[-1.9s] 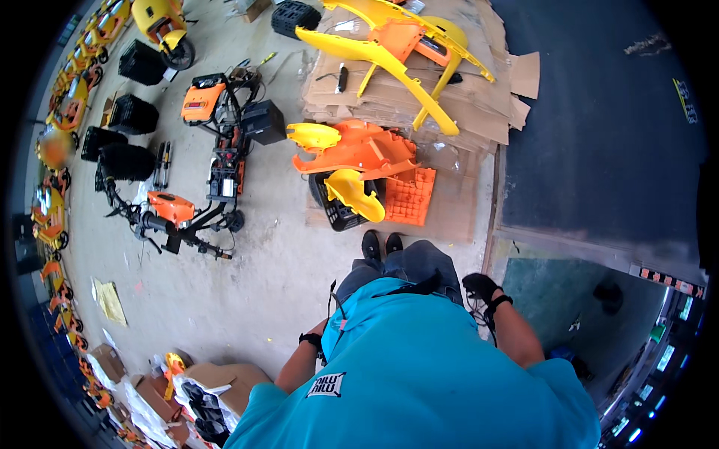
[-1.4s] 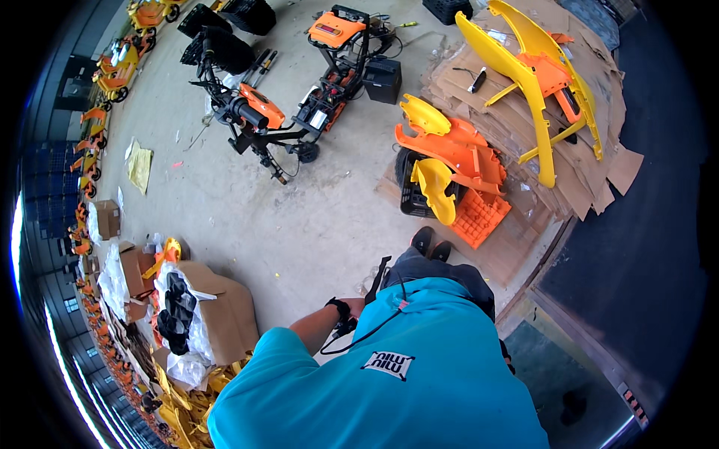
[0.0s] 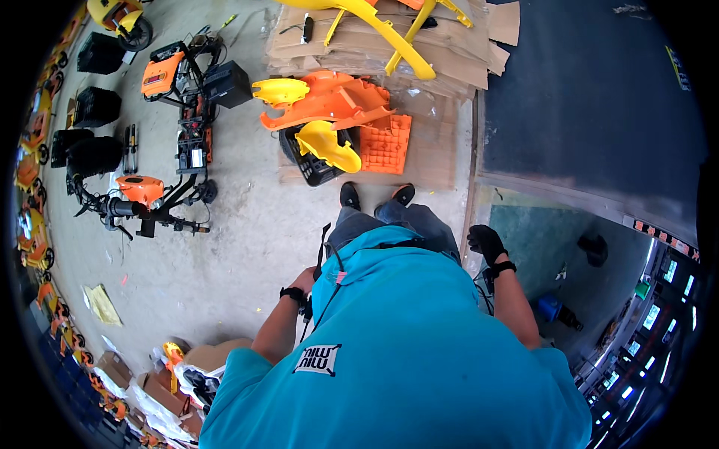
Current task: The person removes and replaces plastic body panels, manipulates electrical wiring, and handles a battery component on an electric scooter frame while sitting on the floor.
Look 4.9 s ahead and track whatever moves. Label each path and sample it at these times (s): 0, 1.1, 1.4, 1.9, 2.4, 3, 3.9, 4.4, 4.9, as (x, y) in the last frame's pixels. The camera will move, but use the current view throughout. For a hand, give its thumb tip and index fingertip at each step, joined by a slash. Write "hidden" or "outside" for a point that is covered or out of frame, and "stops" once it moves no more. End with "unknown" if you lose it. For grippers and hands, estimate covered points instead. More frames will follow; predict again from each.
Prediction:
yellow and orange scooter body shell: (376, 17) (376, 17) (376, 17) (376, 17) (376, 17) (376, 17) outside outside (505, 13)
left hand: (329, 276)/(329, 273) (314, 274)/(318, 278) (315, 270)/(318, 272) (319, 266)/(320, 266) (304, 266)/(304, 263) (306, 277)/(308, 280) (286, 249)/(284, 252) (252, 214)/(254, 219) (249, 197)/(251, 203)
right hand: (471, 231)/(470, 232) (462, 226)/(460, 231) (465, 229)/(463, 233) (496, 192)/(489, 194) (479, 68)/(472, 71) outside outside (511, 2)/outside (514, 33)/(502, 30)

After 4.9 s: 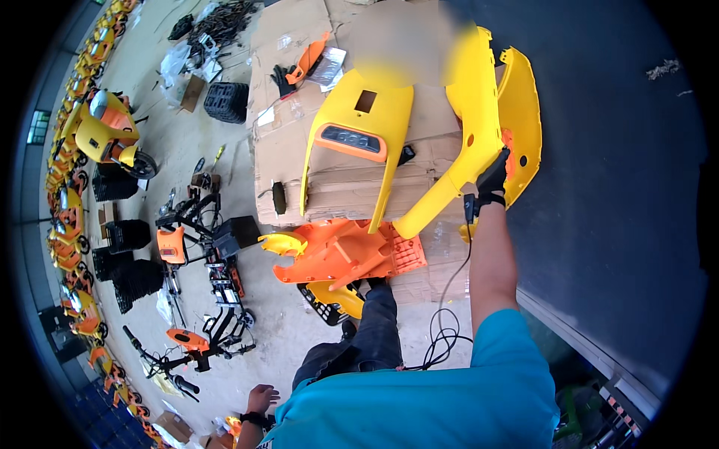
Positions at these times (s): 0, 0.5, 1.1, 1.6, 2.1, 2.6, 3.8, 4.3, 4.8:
yellow and orange scooter body shell: (492, 132) (497, 130) (499, 119) stops
orange tail light panel with license plate and cable: (309, 59) (309, 59) (309, 59) (309, 59) (298, 69) (232, 118) (157, 386) (165, 390) (223, 397)
left hand: (270, 389)/(273, 388) (280, 396)/(283, 395) (311, 423)/(315, 421) outside outside/(363, 448) (308, 412)/(311, 412) (261, 377)/(260, 368) (201, 399)/(201, 392) (247, 413)/(246, 406)
right hand: (509, 149)/(494, 141) (478, 167)/(492, 168) (320, 80)/(319, 84) (300, 84)/(299, 74) (320, 70)/(323, 69) (291, 125)/(292, 123) (203, 406)/(202, 404) (215, 413)/(215, 409) (276, 313)/(270, 315)

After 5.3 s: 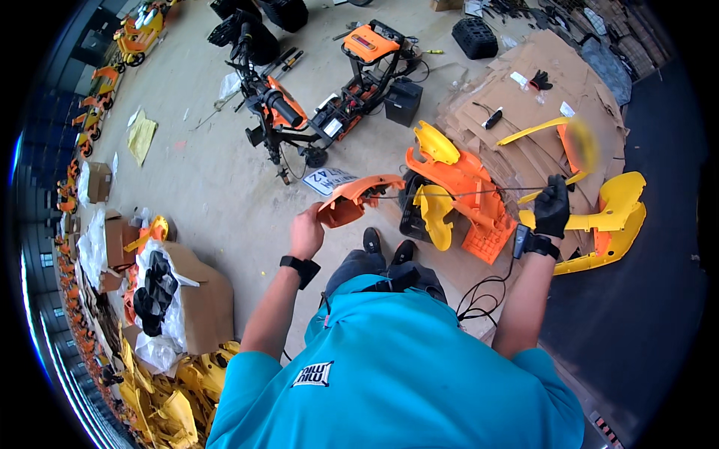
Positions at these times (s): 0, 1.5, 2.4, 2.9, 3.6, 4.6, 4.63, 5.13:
orange tail light panel with license plate and cable: (357, 196) (340, 152) (375, 137) (371, 142) (363, 141) stops
left hand: (317, 217)/(323, 208) (328, 175)/(331, 175) (363, 157)/(366, 158) (362, 160)/(364, 162) (346, 136)/(344, 137) (349, 129)/(353, 130) stops
right hand: (561, 183)/(557, 175) (488, 105)/(487, 103) (406, 116)/(403, 117) (385, 116)/(382, 117) (364, 106)/(363, 107) (357, 129)/(359, 131) stops

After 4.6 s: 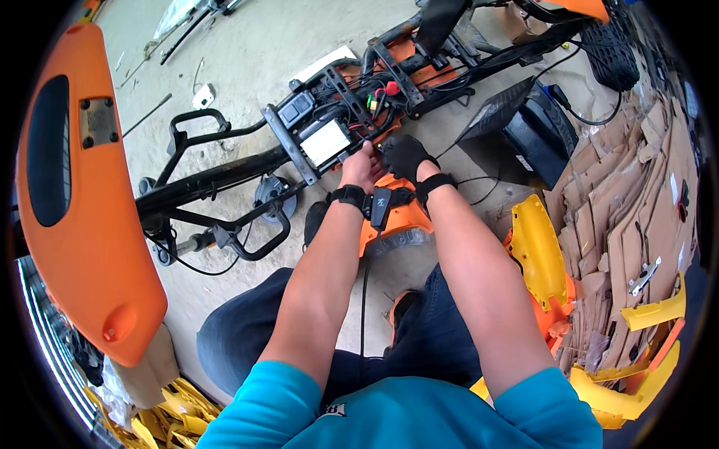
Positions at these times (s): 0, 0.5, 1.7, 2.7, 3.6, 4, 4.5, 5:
right hand: (389, 150)/(392, 154) (388, 163)/(390, 168) (403, 146)/(399, 134) (391, 151)/(395, 155) (394, 148)/(398, 151) (393, 149)/(396, 152) (395, 153)/(396, 156) (396, 148)/(397, 148)

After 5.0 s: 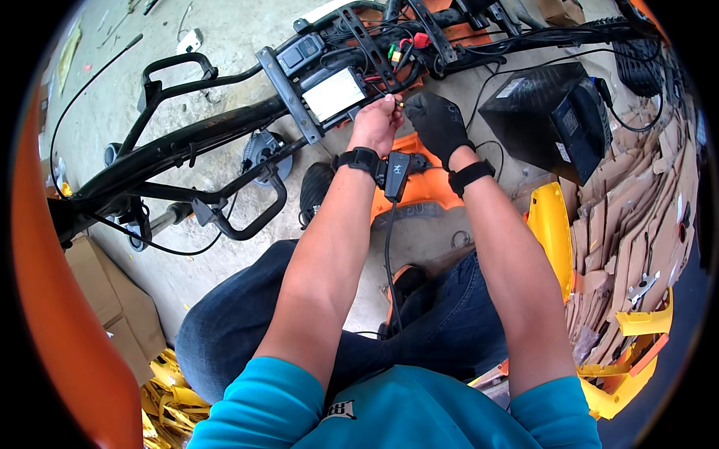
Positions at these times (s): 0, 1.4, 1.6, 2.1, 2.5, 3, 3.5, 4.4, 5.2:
orange tail light panel with license plate and cable: (417, 180) (417, 180) (417, 180) (417, 180) (417, 180) (417, 180) (417, 180) (384, 152) (382, 163)
left hand: (391, 95)/(401, 98) (392, 93)/(401, 95) (393, 94)/(402, 96) (393, 96)/(402, 99) (387, 96)/(399, 100) (395, 103)/(404, 106) (397, 103)/(408, 109) (386, 164)/(381, 160) (379, 149)/(386, 146)
right hand: (413, 109)/(414, 110) (412, 111)/(418, 112) (412, 111)/(417, 115) (409, 112)/(415, 115) (414, 106)/(417, 108) (620, 98)/(622, 92) (585, 78)/(587, 76) (556, 42)/(556, 38) (563, 49)/(561, 42)

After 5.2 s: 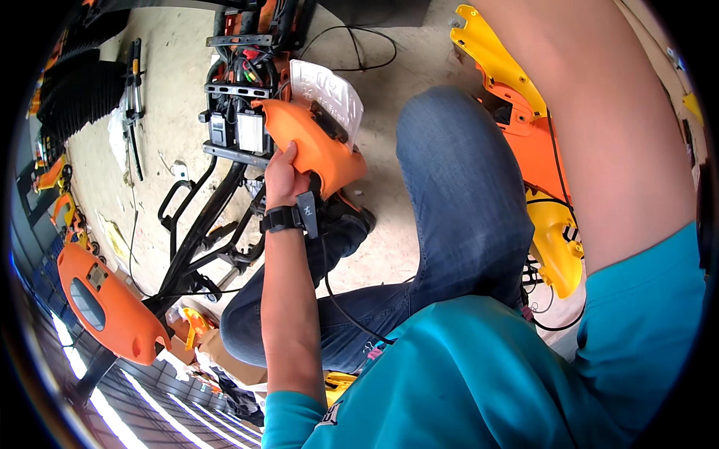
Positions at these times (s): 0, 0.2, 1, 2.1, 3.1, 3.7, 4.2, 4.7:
orange tail light panel with license plate and cable: (316, 140) (323, 150) (351, 156) (323, 136) (227, 129) (244, 106) (209, 134) (220, 136)
left hand: (291, 140)/(301, 130) (293, 143)/(307, 136) (315, 168)/(326, 160) (316, 144)/(314, 134) (225, 177)/(227, 166) (228, 159)/(225, 143) (202, 136)/(219, 138) (210, 132)/(225, 135)
right hand: outside outside outside outside (241, 53)/(252, 20) (263, 61)/(253, 48) (230, 100)/(217, 81) (239, 83)/(231, 74)

